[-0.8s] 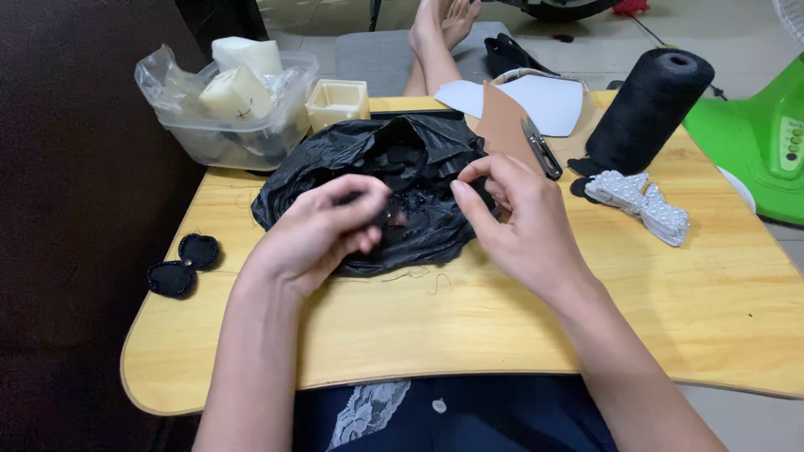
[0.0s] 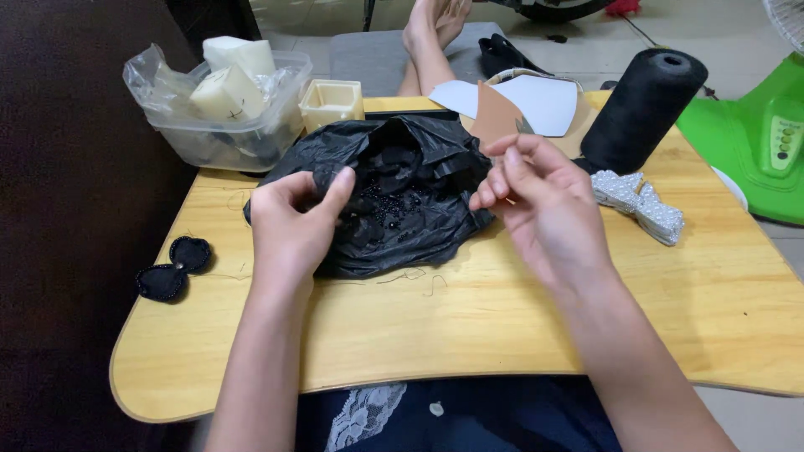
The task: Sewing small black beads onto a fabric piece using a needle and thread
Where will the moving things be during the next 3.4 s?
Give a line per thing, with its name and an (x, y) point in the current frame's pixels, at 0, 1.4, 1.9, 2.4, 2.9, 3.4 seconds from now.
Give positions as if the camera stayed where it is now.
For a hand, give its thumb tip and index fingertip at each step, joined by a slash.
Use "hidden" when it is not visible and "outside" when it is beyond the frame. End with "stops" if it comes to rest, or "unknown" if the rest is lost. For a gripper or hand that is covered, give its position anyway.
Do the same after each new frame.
black beaded fabric piece: (322, 195) (392, 195) stops
sewing needle with black thread: (500, 153) (426, 208) stops
left hand: (350, 180)/(343, 197) (406, 202)/(401, 208) stops
right hand: (508, 150)/(489, 140) (443, 214)/(430, 210) stops

